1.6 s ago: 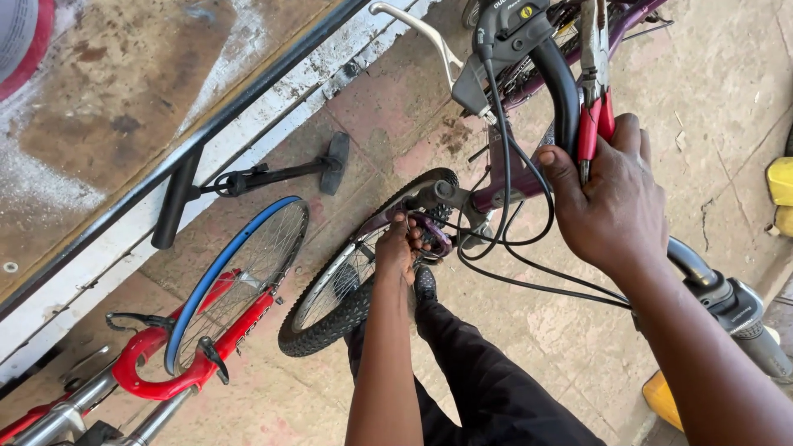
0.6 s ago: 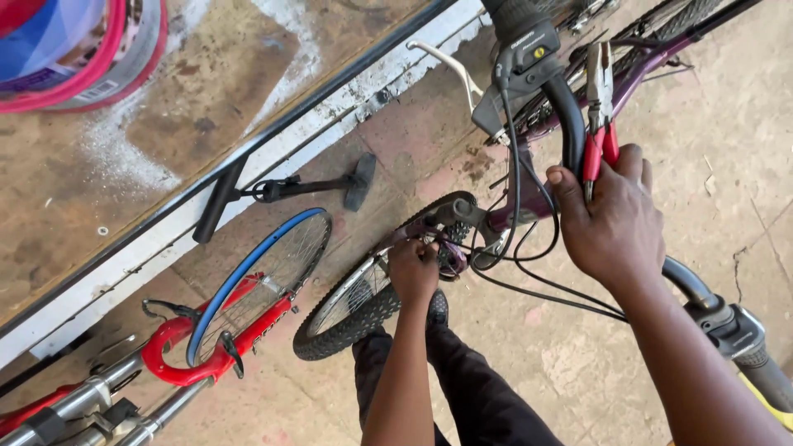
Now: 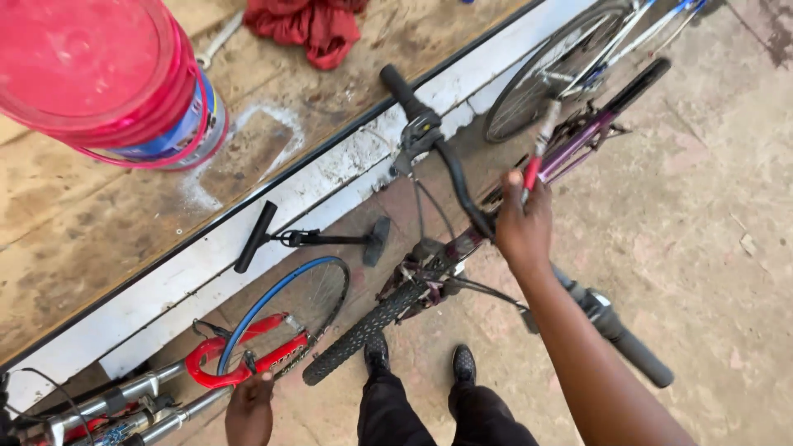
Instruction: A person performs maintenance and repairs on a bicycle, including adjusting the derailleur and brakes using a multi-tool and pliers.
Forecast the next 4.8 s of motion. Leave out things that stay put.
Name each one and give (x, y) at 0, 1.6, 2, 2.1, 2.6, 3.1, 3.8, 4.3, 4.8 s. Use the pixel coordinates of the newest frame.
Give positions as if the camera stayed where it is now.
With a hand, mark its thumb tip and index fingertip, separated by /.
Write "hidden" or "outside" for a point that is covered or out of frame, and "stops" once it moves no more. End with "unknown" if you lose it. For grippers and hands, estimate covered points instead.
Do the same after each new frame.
purple bicycle: (477, 238) (506, 220) (506, 220) (506, 220) (525, 214) (559, 264) (567, 260) stops
red-handled pliers: (540, 149) (50, 240) (50, 240) (50, 240) (50, 240) hidden hidden hidden hidden
left hand: (276, 369)/(275, 370) (294, 295)/(294, 277) (492, 301)/(479, 299) (546, 323)/(510, 314) (626, 323)/(589, 331) (692, 409)/(664, 420) (727, 404)/outside (721, 404)/outside (710, 401)/outside

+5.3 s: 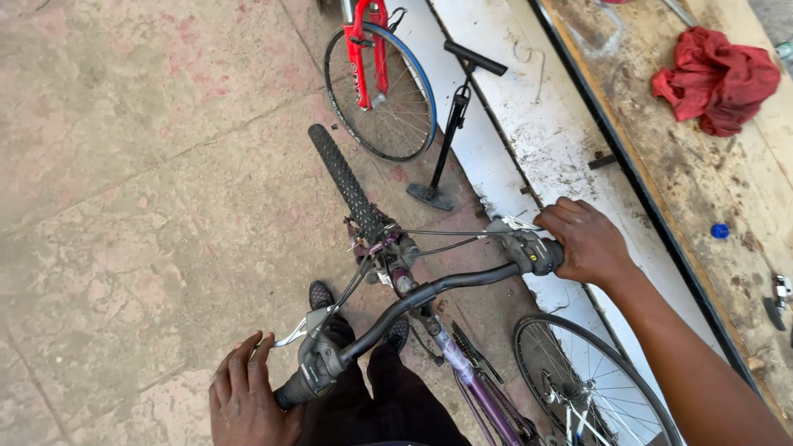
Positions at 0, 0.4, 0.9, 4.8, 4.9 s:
purple bicycle: (428, 320) (430, 323) (422, 318) (541, 325) (541, 325)
right hand: (561, 267)/(539, 224) (560, 265)/(531, 209) (549, 253)/(521, 213) outside outside

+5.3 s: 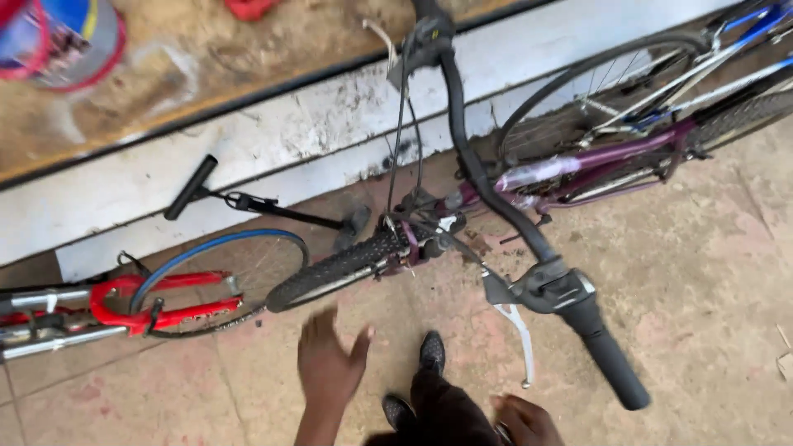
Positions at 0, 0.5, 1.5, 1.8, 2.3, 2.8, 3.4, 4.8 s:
purple bicycle: (508, 188) (461, 198) (416, 231) (412, 229) (413, 231) (415, 232) (416, 231) (413, 223)
black folding multi-tool: (506, 434) (441, 397) (406, 288) (407, 285) (406, 286) (407, 286) (409, 286) (408, 277)
left hand: (374, 327)/(340, 308) (400, 257)/(373, 233) (408, 256)/(377, 223) (408, 256)/(381, 223) (406, 258)/(382, 222) (409, 258)/(381, 223) (410, 259)/(384, 219) (408, 253)/(379, 225)
right hand: (498, 386)/(499, 405) (439, 376)/(433, 371) (399, 281)/(401, 272) (401, 280)/(401, 270) (403, 281)/(401, 269) (403, 280)/(401, 268) (403, 279)/(403, 268) (408, 267)/(397, 273)

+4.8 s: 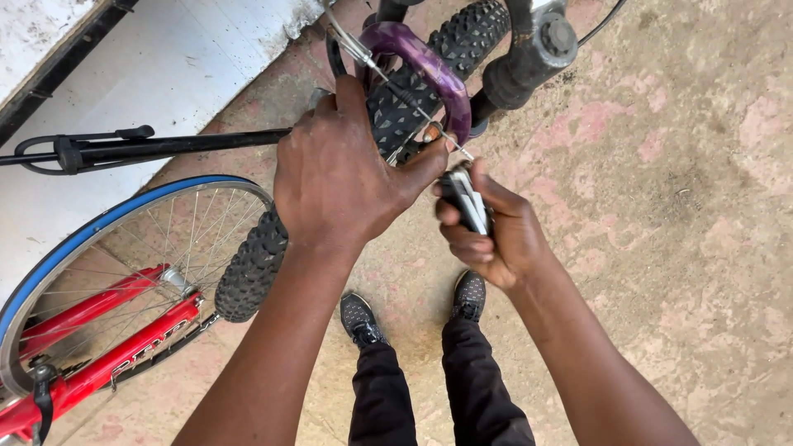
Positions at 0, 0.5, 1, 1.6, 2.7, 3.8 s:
purple bicycle: (434, 72) (444, 84) (448, 118) (442, 119) (440, 109) (443, 93)
black folding multi-tool: (466, 202) (461, 237) (463, 226) (471, 216) (472, 207) (450, 213)
left hand: (453, 148)/(357, 106) (457, 149)/(358, 108) (462, 152)/(361, 103) (458, 148)/(355, 74) (456, 151)/(358, 104) (457, 148)/(360, 106)
right hand: (457, 180)/(436, 200) (438, 247)/(434, 208) (445, 219)/(444, 192) (442, 223)/(437, 193) (443, 212)/(441, 196) (441, 205)/(436, 202)

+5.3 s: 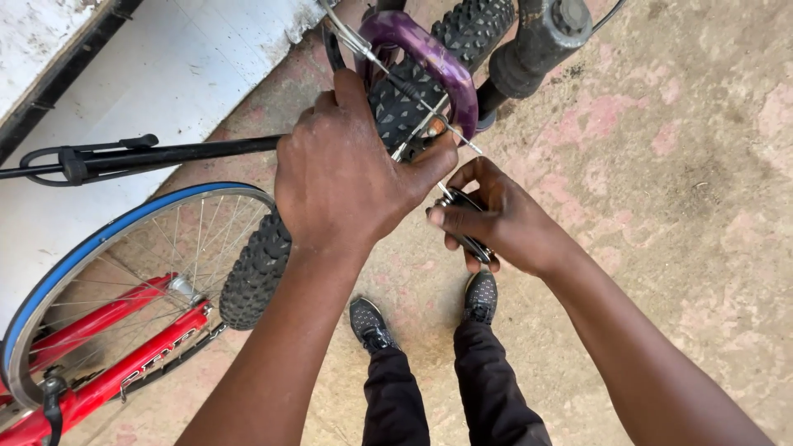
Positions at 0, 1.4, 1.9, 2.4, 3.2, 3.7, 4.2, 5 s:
black folding multi-tool: (465, 225) (469, 197) (453, 214) (472, 214) (460, 204) (457, 243) (456, 302) (463, 204)
left hand: (455, 135)/(353, 98) (458, 133)/(347, 92) (455, 130)/(349, 105) (461, 132)/(350, 106) (464, 136)/(345, 91) (458, 133)/(346, 104) (458, 134)/(344, 103) (458, 139)/(339, 72)
right hand: (431, 212)/(444, 193) (438, 182)/(439, 179) (437, 187)/(434, 182) (444, 199)/(442, 183) (439, 203)/(442, 177) (449, 203)/(443, 210) (444, 258)/(435, 279) (441, 201)/(439, 175)

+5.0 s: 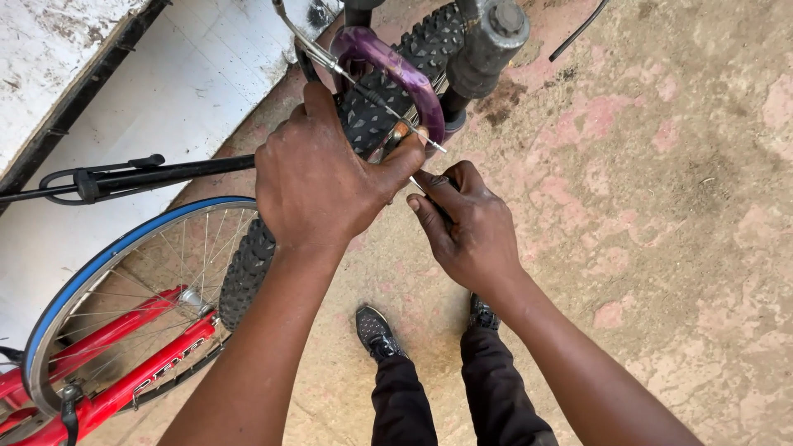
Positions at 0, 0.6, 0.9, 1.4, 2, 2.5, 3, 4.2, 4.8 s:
black folding multi-tool: (436, 204) (442, 205) (446, 203) (448, 198) (449, 199) (445, 199) (438, 193) (443, 221) (428, 213)
left hand: (425, 143)/(313, 89) (425, 142)/(318, 96) (427, 141)/(317, 97) (426, 141)/(320, 101) stops
right hand: (414, 202)/(413, 178) (417, 195)/(413, 185) (421, 193)/(413, 180) (422, 192)/(414, 179) (421, 192)/(414, 186) (419, 194)/(417, 193) (417, 190)/(425, 202) (409, 183)/(397, 198) (416, 193)/(405, 195)

